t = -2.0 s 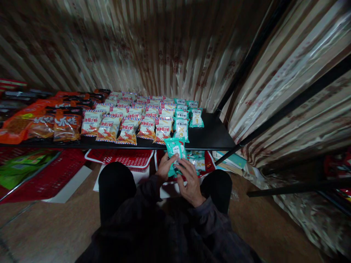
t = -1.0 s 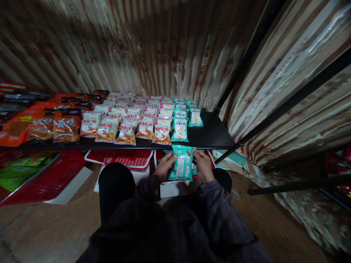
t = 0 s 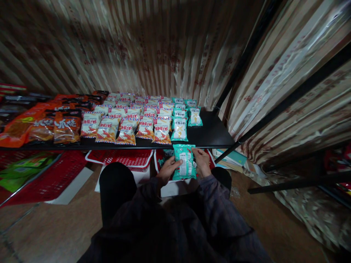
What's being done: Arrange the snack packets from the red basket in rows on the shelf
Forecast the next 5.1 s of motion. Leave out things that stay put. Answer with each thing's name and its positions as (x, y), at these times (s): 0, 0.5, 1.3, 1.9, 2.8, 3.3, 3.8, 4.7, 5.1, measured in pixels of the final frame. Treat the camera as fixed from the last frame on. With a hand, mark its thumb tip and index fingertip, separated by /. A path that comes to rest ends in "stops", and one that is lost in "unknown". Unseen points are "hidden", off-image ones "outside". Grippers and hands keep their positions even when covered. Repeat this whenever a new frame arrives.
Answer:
teal and white snack packet: (184, 161) (179, 155) (181, 155) (185, 153) (189, 155) (192, 155) (196, 147) (199, 122) (196, 122)
left hand: (184, 160)/(185, 156) (181, 153)/(182, 150) (183, 150)/(183, 150) (181, 146)/(182, 148) (183, 156)/(186, 148) (187, 158)/(187, 147) (190, 154)/(193, 143) (196, 129)/(197, 119) (195, 129)/(195, 119)
right hand: (191, 147)/(191, 150) (187, 156)/(187, 150) (192, 159)/(184, 153) (186, 163)/(189, 150) (191, 167)/(194, 152) (197, 164)/(198, 154) (201, 157)/(201, 150) (203, 125)/(201, 125) (200, 124)/(199, 123)

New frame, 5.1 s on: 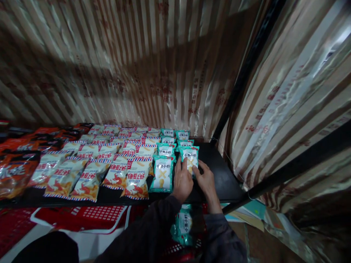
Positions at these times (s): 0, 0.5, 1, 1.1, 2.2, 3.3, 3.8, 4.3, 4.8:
left hand: (187, 172)/(187, 157) (189, 173)/(186, 160) (188, 172)/(184, 160) (188, 172)/(183, 159) (188, 155)/(178, 146) (185, 155)/(178, 145) (186, 155)/(181, 148) (189, 162)/(189, 151) (194, 175)/(192, 160)
right hand: (194, 166)/(193, 162) (193, 168)/(193, 163) (193, 168)/(195, 161) (193, 167)/(196, 160) (195, 148)/(194, 147) (190, 148)/(189, 146) (191, 149)/(189, 151) (192, 150)/(189, 151) (193, 146)/(190, 148)

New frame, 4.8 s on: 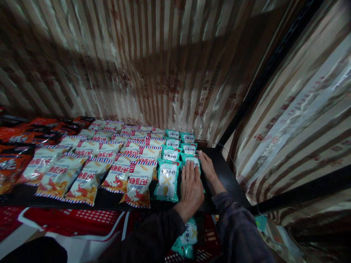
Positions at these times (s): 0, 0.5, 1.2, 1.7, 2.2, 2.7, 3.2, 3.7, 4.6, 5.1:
left hand: (198, 182)/(197, 166) (197, 180)/(196, 164) (197, 180)/(196, 164) (197, 180)/(196, 164) (199, 184)/(198, 168) (179, 199)/(180, 181) (172, 198)/(172, 182) (172, 197)/(173, 181) (173, 198)/(173, 181) (178, 195)/(178, 178)
right hand: (200, 151)/(195, 152) (201, 144)/(194, 145) (198, 143)/(192, 146) (198, 143)/(193, 144) unknown

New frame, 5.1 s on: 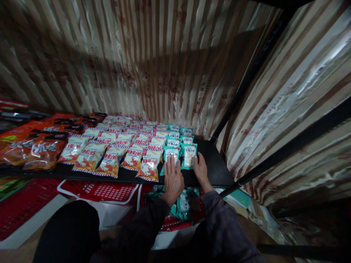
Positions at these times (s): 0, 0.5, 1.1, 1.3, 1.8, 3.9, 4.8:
left hand: (179, 174)/(180, 161) (179, 172)/(179, 160) (179, 174)/(181, 163) (176, 190)/(184, 181) (162, 214)/(165, 203) unknown
right hand: (196, 156)/(198, 152) (191, 156)/(195, 151) (193, 159)/(197, 153) (188, 178)/(185, 170) (171, 210)/(166, 203) (177, 199)/(173, 201) (183, 196)/(178, 199)

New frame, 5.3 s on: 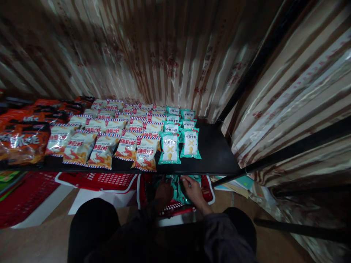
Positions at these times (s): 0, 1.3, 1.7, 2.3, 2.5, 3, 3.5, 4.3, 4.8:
teal and white snack packet: hidden hidden (185, 187) (184, 189) (184, 190) (180, 194) (181, 203) (179, 193) (179, 187)
left hand: (170, 187)/(173, 179) (170, 189)/(166, 185) unknown
right hand: (183, 179)/(179, 178) (178, 196)/(171, 186) (185, 188)/(182, 184) unknown

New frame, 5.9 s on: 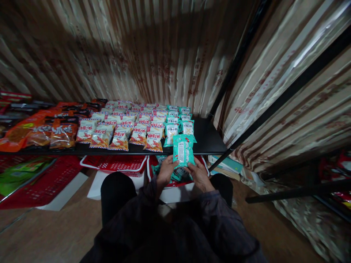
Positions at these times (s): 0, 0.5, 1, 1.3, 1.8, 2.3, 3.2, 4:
teal and white snack packet: (183, 151) (186, 149) (187, 150) (188, 151) (180, 156) (182, 164) (182, 156) (184, 150)
right hand: (187, 163)/(189, 156) (189, 163)/(192, 155) (190, 163)/(192, 155) (191, 165)/(192, 157) (181, 178)/(178, 164) (191, 150)/(189, 151) (192, 150)/(188, 151) (189, 161)/(188, 157)

